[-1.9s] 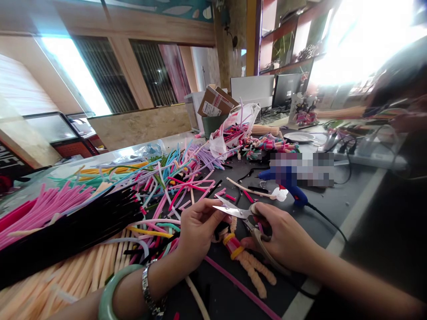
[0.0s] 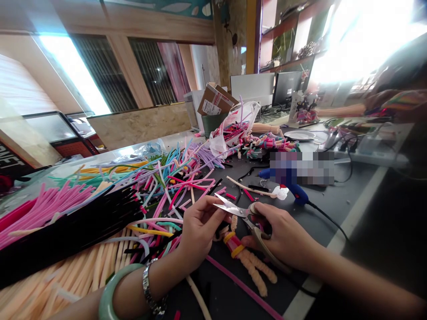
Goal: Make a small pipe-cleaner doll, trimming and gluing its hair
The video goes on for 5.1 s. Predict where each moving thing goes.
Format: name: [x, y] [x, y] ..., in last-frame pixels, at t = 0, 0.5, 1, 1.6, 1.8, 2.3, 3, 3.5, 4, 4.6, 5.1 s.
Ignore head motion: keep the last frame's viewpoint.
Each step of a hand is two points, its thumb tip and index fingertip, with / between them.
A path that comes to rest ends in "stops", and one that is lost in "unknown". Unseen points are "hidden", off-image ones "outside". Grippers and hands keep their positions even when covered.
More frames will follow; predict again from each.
metal scissors: [247, 216] [248, 216] [246, 216] [248, 217] [247, 217] [248, 216] [254, 209] [250, 214] stops
left hand: [227, 207]/[226, 207] [227, 206]/[227, 206] [228, 207]/[226, 209] [230, 210]/[230, 212] [231, 209]/[230, 213] [227, 206]/[225, 210] [226, 208]/[219, 215] [227, 209]/[224, 209] [224, 209]/[224, 207] [228, 207]/[225, 206] [227, 206]/[224, 203]
right hand: [247, 236]/[254, 223] [246, 230]/[260, 227] [245, 240]/[250, 220] [245, 242]/[253, 224] [247, 238]/[256, 225] [250, 231]/[267, 230] [245, 229]/[260, 220] [245, 236]/[253, 219] stops

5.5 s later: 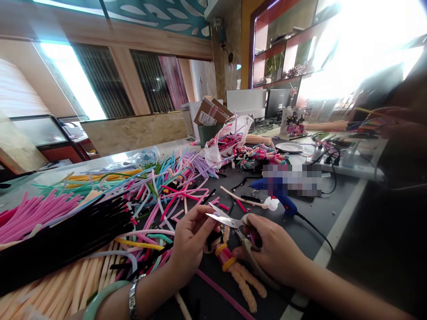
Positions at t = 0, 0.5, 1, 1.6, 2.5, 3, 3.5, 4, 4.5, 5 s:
left hand: [217, 216]/[214, 213] [217, 216]/[214, 214] [216, 216]/[214, 214] [216, 217]/[214, 216] [215, 216]/[214, 218] [215, 219]/[214, 222] stops
right hand: [238, 247]/[246, 235] [237, 246]/[247, 237] [239, 246]/[247, 236] [237, 246]/[247, 236] [237, 246]/[245, 233] [240, 246]/[244, 233] [238, 242]/[246, 233] [244, 244]/[244, 234] [236, 244]/[248, 239] [239, 241]/[254, 241]

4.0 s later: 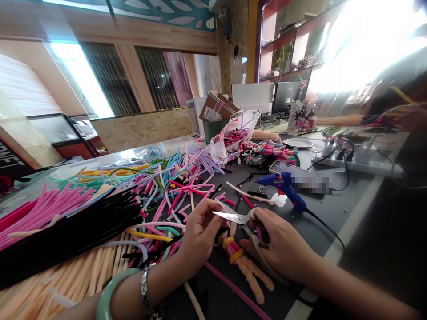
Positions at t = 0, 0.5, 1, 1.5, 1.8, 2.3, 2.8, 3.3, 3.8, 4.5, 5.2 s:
left hand: [225, 211]/[222, 216] [225, 211]/[223, 215] [225, 210]/[223, 216] [224, 209]/[222, 215] [226, 209]/[220, 213] [226, 210]/[222, 216] [227, 210]/[222, 214] [225, 210]/[224, 208] [227, 211]/[220, 209] [225, 212]/[219, 210] [221, 208]/[213, 202]
right hand: [250, 238]/[251, 228] [243, 238]/[256, 233] [246, 235]/[261, 235] [245, 235]/[255, 224] [247, 238]/[252, 227] [246, 235]/[261, 237] [244, 234]/[256, 228] [242, 237]/[253, 224] [243, 243]/[248, 224] [243, 244]/[249, 228] [246, 241]/[253, 233]

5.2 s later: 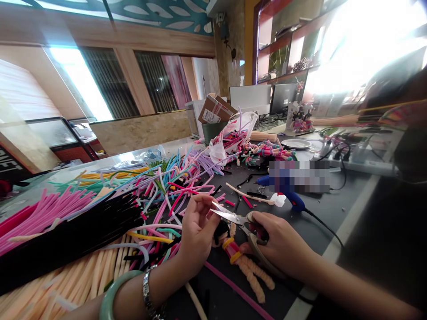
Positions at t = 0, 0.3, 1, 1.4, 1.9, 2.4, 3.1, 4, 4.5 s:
left hand: [221, 209]/[213, 203] [219, 208]/[212, 203] [218, 207]/[210, 203] [219, 207]/[210, 199] [220, 207]/[210, 201] [220, 204]/[212, 203] [220, 204]/[218, 203] [219, 206]/[219, 208] [224, 206]/[220, 210]
right hand: [246, 241]/[253, 233] [249, 239]/[259, 236] [247, 235]/[261, 236] [245, 242]/[250, 228] [249, 236]/[259, 235] [248, 230]/[263, 236] [246, 231]/[263, 235] [247, 232]/[263, 236] [249, 232]/[263, 236]

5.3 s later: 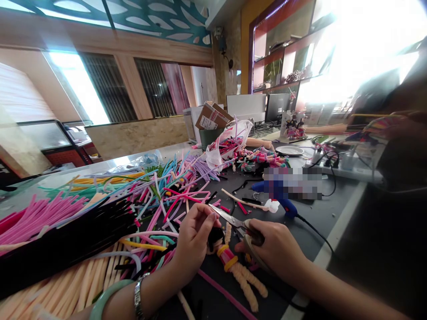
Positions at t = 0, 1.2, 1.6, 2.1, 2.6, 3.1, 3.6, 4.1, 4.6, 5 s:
left hand: [214, 212]/[214, 219] [220, 212]/[218, 220] stops

